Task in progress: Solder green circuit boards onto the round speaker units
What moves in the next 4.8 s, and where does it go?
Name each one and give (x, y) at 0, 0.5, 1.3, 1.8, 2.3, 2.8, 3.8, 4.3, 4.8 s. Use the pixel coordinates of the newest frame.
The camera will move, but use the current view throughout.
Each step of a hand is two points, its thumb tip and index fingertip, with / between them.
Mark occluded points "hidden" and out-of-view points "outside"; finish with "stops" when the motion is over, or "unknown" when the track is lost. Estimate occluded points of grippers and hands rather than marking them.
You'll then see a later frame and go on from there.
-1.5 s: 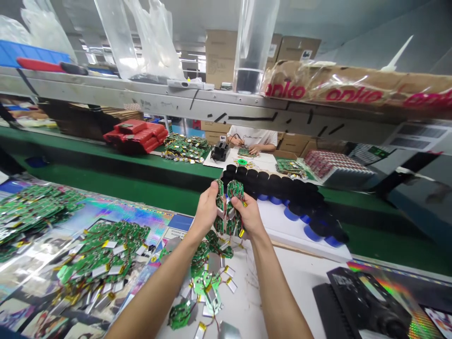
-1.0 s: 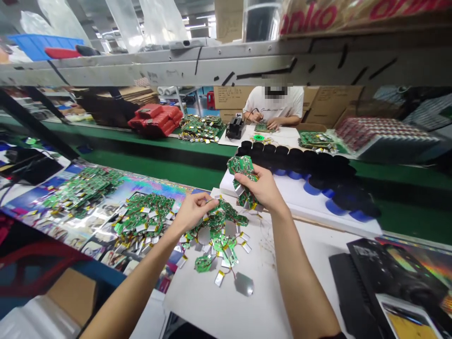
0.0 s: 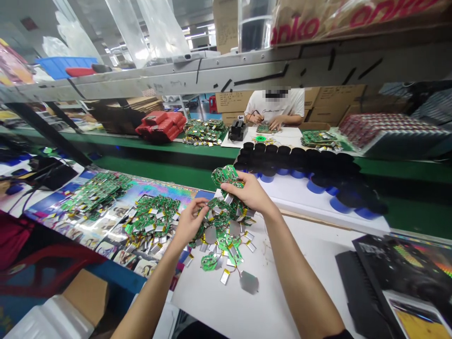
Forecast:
green circuit board panel with batteries: (227, 186) (224, 189) (218, 182) (222, 189) (219, 198) (210, 191) hidden hidden hidden
left hand: (208, 207)/(206, 202) (207, 203)/(211, 203) (212, 180)/(212, 187) (217, 193)/(209, 204) (213, 209)/(209, 216) (200, 172)/(199, 184) (204, 191)/(196, 205) (185, 207)/(181, 196) (169, 205)/(164, 198)
right hand: (219, 185)/(221, 183) (217, 187)/(219, 185) (216, 182)/(218, 186) (212, 186)/(222, 194) (209, 198)/(221, 197) (211, 201)/(221, 204) (215, 214)/(215, 219) (219, 210)/(218, 212) (217, 210)/(216, 211)

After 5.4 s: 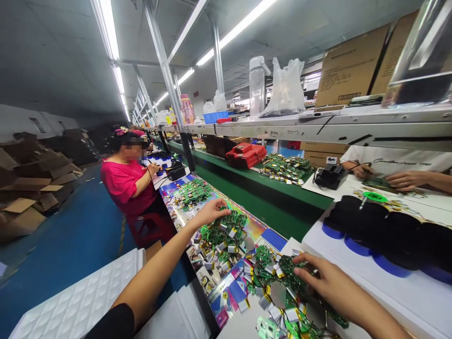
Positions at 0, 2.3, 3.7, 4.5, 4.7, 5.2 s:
green circuit board panel with batteries: (227, 229) (325, 251) (352, 258) (349, 253) (337, 253) (325, 255)
right hand: (294, 266)/(291, 266) (316, 232)/(322, 245) (329, 238)/(332, 240) (324, 238)/(329, 243) (317, 235)/(322, 241) (307, 235)/(318, 242)

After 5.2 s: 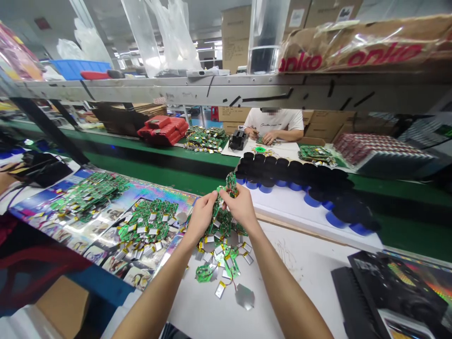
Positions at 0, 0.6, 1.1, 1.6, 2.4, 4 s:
green circuit board panel with batteries: (225, 201) (225, 195) (220, 198) (211, 209) hidden hidden
green circuit board panel with batteries: (154, 217) (154, 217) (154, 217) (154, 217) (144, 213) (222, 206)
left hand: (217, 190)/(217, 206) (210, 200)/(210, 202) (218, 200)/(214, 206) (210, 203)/(204, 218) (148, 200)/(138, 196) (212, 185)/(217, 198)
right hand: (218, 191)/(226, 193) (212, 200)/(222, 200) (219, 185)/(225, 196) unknown

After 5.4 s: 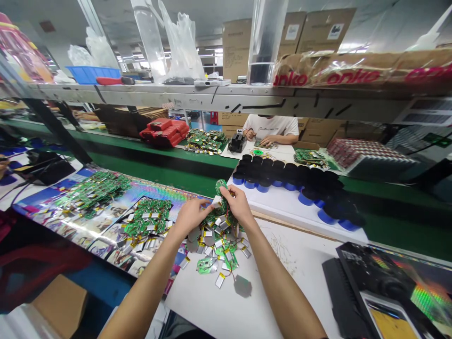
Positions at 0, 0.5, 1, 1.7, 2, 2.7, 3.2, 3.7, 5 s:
green circuit board panel with batteries: (222, 199) (218, 198) (195, 185) (201, 194) (207, 200) (210, 205) hidden hidden hidden
left hand: (217, 206)/(211, 205) (219, 204)/(215, 203) (188, 182)/(185, 185) (200, 188)/(192, 200) (207, 200)/(198, 207) (208, 203)/(201, 210) (182, 201)/(179, 194) (158, 209)/(144, 205) (156, 204)/(146, 201)
right hand: (221, 187)/(227, 198) (218, 187)/(220, 193) (216, 190)/(221, 193) (210, 191)/(222, 204) (214, 189)/(223, 205) (211, 195)/(216, 204) (212, 201)/(212, 203) (220, 193)/(220, 196) (182, 224)/(186, 229)

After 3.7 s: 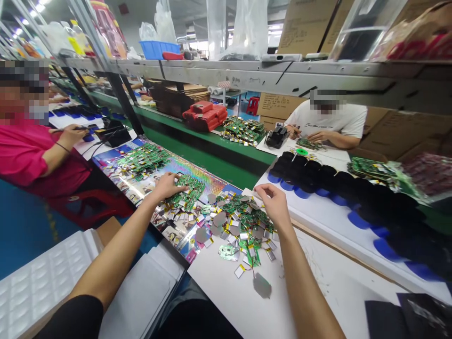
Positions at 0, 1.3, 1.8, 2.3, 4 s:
green circuit board panel with batteries: (186, 191) (186, 191) (183, 174) (234, 197) (261, 215)
left hand: (192, 187)/(180, 180) (190, 182)/(182, 177) (177, 168)/(174, 164) (229, 178)/(231, 182) (256, 186)/(252, 200)
right hand: (256, 187)/(254, 190) (215, 207)/(216, 213) (204, 172)/(199, 179) (250, 178)/(238, 194) (281, 194)/(264, 212)

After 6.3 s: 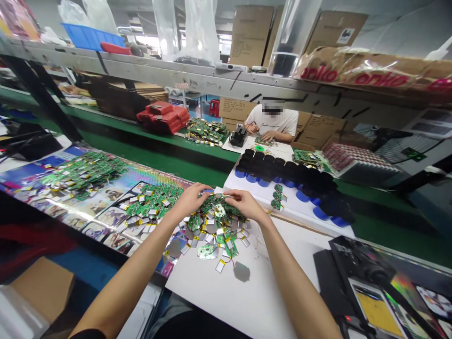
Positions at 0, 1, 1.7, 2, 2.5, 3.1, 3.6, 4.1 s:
green circuit board panel with batteries: (157, 199) (157, 199) (157, 199) (165, 201) (173, 190) (204, 195) (214, 201) (222, 202)
small strip of green circuit boards: (278, 196) (267, 208) hidden hidden hidden hidden hidden hidden
left hand: (210, 192)/(213, 191) (266, 204)/(263, 197) (197, 195)/(194, 193) (173, 186)/(160, 183) (157, 170)/(148, 171) (192, 171)/(189, 181) (199, 171)/(200, 186) (215, 169)/(217, 186)
right hand: (225, 196)/(227, 196) (267, 214)/(264, 204) (212, 207)/(221, 213) (212, 200)/(216, 205) (181, 174)/(179, 190) (219, 169)/(212, 189) (203, 191)/(210, 197) (221, 187)/(222, 196)

